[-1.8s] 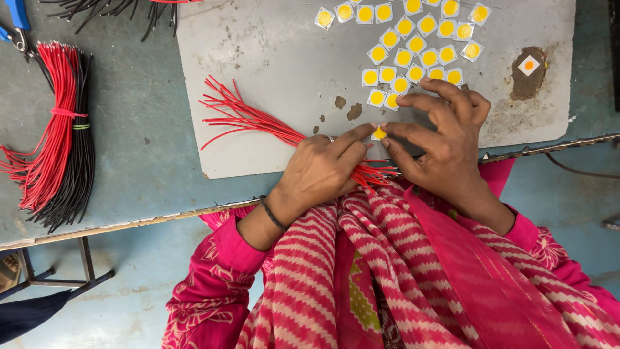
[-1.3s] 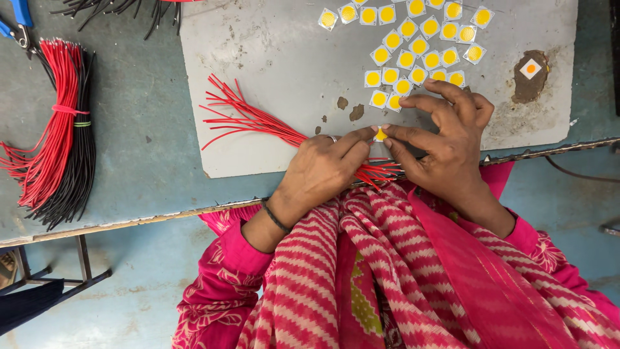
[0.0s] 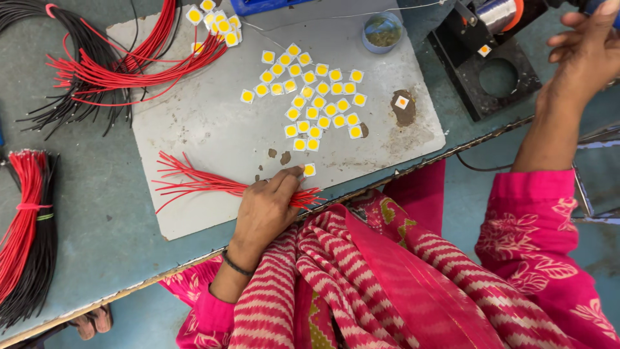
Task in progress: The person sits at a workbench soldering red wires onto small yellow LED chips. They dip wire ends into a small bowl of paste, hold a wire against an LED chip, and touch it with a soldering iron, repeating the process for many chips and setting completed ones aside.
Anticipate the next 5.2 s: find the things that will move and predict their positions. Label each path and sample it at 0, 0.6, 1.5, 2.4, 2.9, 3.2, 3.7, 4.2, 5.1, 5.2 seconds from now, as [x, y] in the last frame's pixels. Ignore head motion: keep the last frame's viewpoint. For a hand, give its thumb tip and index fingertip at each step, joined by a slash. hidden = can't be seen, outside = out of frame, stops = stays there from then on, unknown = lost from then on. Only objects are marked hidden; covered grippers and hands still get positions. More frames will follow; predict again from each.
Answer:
bunch of loose red wires: [232, 187] [230, 172] [226, 175] [224, 173] [226, 169] [225, 165] [224, 163] [224, 163] [228, 166] [229, 166]
blue soldering iron: [596, 8] [520, 123] [475, 125] [483, 105] [454, 97] [409, 107] [389, 122] [378, 128] [385, 137] [386, 135]
left hand: [294, 194]/[300, 174] [294, 181]/[292, 169] [290, 184]/[288, 164] [285, 182]/[284, 162] [284, 170]/[286, 156] [282, 165]/[283, 151] [280, 163]/[281, 154] [280, 164]/[281, 156] stops
right hand: outside/[591, 6] [538, 110]/[513, 114] [482, 113]/[480, 117] [508, 86]/[483, 97] [474, 79]/[453, 92] [424, 94]/[422, 102] [389, 116]/[396, 115] [368, 124]/[379, 121] [372, 135]/[381, 130] [377, 133]/[386, 125]

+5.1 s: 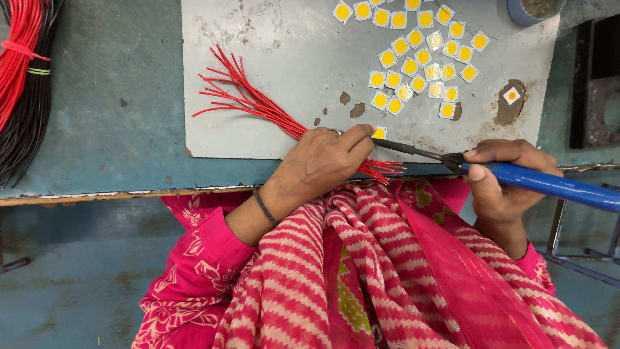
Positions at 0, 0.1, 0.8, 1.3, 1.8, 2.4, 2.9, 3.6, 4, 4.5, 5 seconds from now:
bunch of loose red wires: [294, 129] [294, 129] [294, 129] [292, 131] [291, 132] [243, 122] [237, 127] [274, 135] [277, 132] [283, 124] [284, 118]
blue soldering iron: [484, 169] [489, 168] [493, 172] [499, 173] [492, 174] [515, 155] [406, 105] [432, 103] [420, 107] [456, 116] [506, 148]
yellow LED chip: [379, 134] [379, 134] [379, 134] [379, 134] [379, 134] [332, 92] [324, 70] [352, 43] stops
yellow LED chip: [380, 100] [380, 100] [380, 100] [380, 100] [380, 100] [380, 100] [376, 113] stops
left hand: [356, 153]/[359, 145] [356, 152]/[359, 145] [356, 153]/[361, 145] [354, 156]/[359, 148] [356, 159]/[361, 150] [315, 129]/[324, 115] [316, 128]/[318, 111] [349, 147]/[354, 132] [354, 152]/[359, 140] [359, 138]/[365, 122] [355, 127]/[360, 122]
right hand: [474, 163]/[479, 158] [484, 165]/[490, 156] [492, 167]/[495, 163] [502, 166]/[507, 164] [492, 168]/[493, 165] [527, 163]/[537, 146] [389, 134]/[400, 113] [401, 135]/[429, 112] [392, 132]/[416, 113] [426, 143]/[454, 123] [533, 147]/[532, 139]

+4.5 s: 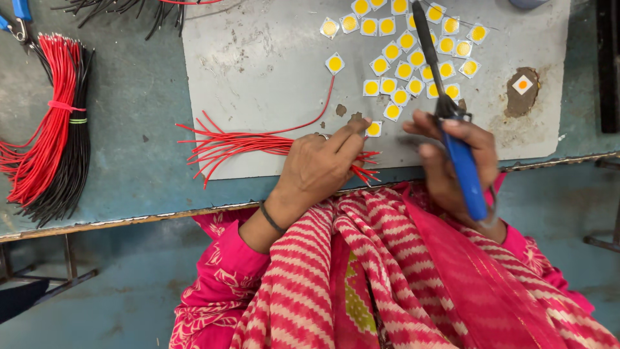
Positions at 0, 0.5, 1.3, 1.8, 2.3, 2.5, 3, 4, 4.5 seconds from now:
bunch of loose red wires: [276, 145] [278, 138] [276, 137] [277, 136] [277, 136] [277, 138] [257, 143] [260, 148] [231, 168]
blue soldering iron: [449, 118] [515, 145] [472, 149] [473, 146] [478, 143] [483, 144] [412, 62] [416, 112] [360, 89]
yellow LED chip: [374, 129] [374, 129] [374, 129] [374, 129] [374, 129] [374, 129] [349, 87] [367, 130] [365, 122]
yellow LED chip: [392, 111] [392, 111] [392, 111] [392, 111] [392, 111] [392, 111] [392, 111] [378, 132] [377, 131]
left hand: [353, 150]/[356, 134] [348, 140]/[352, 134] [349, 141]/[351, 135] [348, 145]/[352, 135] [348, 143]/[354, 133] [348, 146]/[354, 133] [327, 128]/[326, 103] [329, 118]/[325, 106] [287, 126]/[288, 122]
right hand: [422, 149]/[447, 126] [544, 143]/[546, 133] [459, 135]/[466, 134] [467, 136]/[474, 127] [469, 135]/[478, 126] [477, 134]/[484, 130] [396, 90]/[398, 65] [377, 146]/[402, 122] [357, 132]/[350, 100]

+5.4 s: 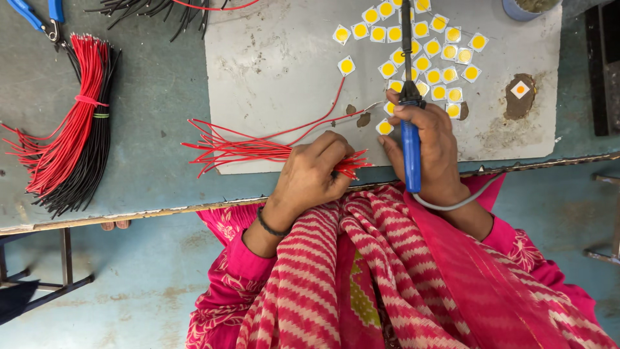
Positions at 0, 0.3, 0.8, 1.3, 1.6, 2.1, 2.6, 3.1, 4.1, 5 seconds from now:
bunch of loose red wires: [276, 151] [279, 149] [283, 148] [282, 148] [287, 147] [289, 146] [289, 147] [286, 146] [288, 149] [277, 147]
blue soldering iron: [410, 102] [407, 111] [401, 117] [482, 141] [493, 155] [485, 157] [487, 159] [477, 165] [494, 158] [434, 99]
yellow LED chip: [374, 105] [374, 105] [374, 105] [374, 105] [374, 105] [374, 105] [374, 105] [374, 105] [374, 105] [352, 76]
yellow LED chip: [385, 127] [378, 134] [373, 138] [372, 138] [372, 138] [372, 138] [372, 138] [372, 138] [372, 138] [369, 99]
yellow LED chip: [396, 98] [396, 98] [396, 98] [396, 98] [396, 98] [396, 98] [396, 98] [396, 98] [396, 98] [394, 132]
left hand: [345, 169]/[347, 155] [348, 166]/[348, 154] [344, 165]/[351, 154] [347, 161]/[351, 151] [354, 160]/[358, 149] [356, 161]/[359, 149] [357, 162]/[361, 148] [358, 162]/[362, 150] [355, 162]/[360, 151] [347, 133]/[350, 114]
right hand: [384, 139]/[400, 115] [386, 143]/[401, 121] [378, 147]/[391, 126] [492, 148]/[502, 124] [505, 148]/[517, 139] [485, 149]/[488, 147] [483, 151]/[492, 145] [463, 160]/[472, 150] [486, 154]/[491, 144] [418, 130]/[425, 107]

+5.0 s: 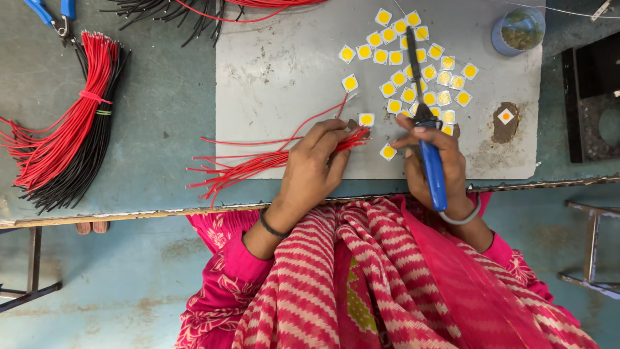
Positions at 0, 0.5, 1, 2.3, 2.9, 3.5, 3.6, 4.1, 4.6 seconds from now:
bunch of loose red wires: [276, 159] [277, 158] [283, 155] [291, 157] stops
blue soldering iron: [425, 124] [419, 121] [421, 129] [419, 136] [496, 184] [467, 191] [464, 199] [470, 197] [465, 199]
yellow LED chip: [352, 98] [351, 93] [373, 100] stops
yellow LED chip: [366, 120] [380, 145] stops
left hand: [344, 150]/[347, 132] [342, 152]/[344, 139] [353, 160]/[352, 144] [354, 177]/[363, 165] [355, 179]/[357, 171] stops
right hand: [409, 152]/[418, 131] [399, 152]/[411, 130] [397, 165]/[412, 136] [395, 160]/[412, 141] [507, 178]/[512, 168] [446, 182]/[450, 174] [442, 188]/[445, 183] [452, 185]/[456, 179] [437, 188]/[440, 183]

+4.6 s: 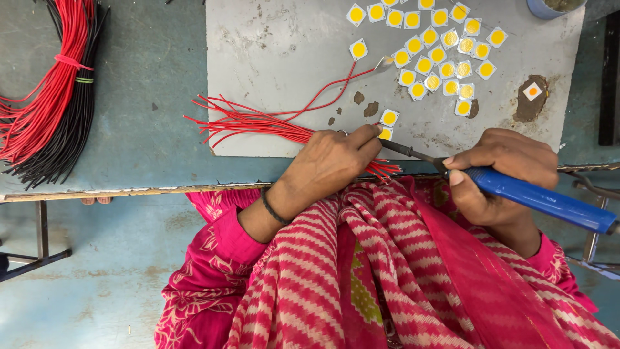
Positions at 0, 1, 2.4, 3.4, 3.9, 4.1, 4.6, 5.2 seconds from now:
blue soldering iron: [482, 179] outside [602, 85] [557, 102] [445, 54] [441, 73] [416, 90] [490, 132]
yellow LED chip: [383, 63] [383, 63] [383, 63] [340, 52] [349, 44] stops
yellow LED chip: [388, 118] [388, 118] [388, 118] [344, 64] [353, 57] stops
yellow LED chip: [386, 134] [386, 134] [386, 134] [358, 84] stops
yellow LED chip: [407, 78] [407, 78] [407, 78] [407, 78] [407, 78] [392, 116] [387, 122] [386, 126]
left hand: [361, 155]/[367, 146] [353, 158]/[365, 141] [363, 151]/[371, 138] [337, 119]/[344, 106] [362, 139]/[367, 121] [365, 144]/[368, 129] [363, 143]/[362, 135] [360, 146]/[361, 139]
right hand: [452, 166]/[456, 161] outside [607, 64]/[604, 65] [605, 111]/[569, 94] [429, 93]/[435, 63] [418, 108]/[433, 79] [393, 131]/[405, 103] [496, 153]/[502, 114]

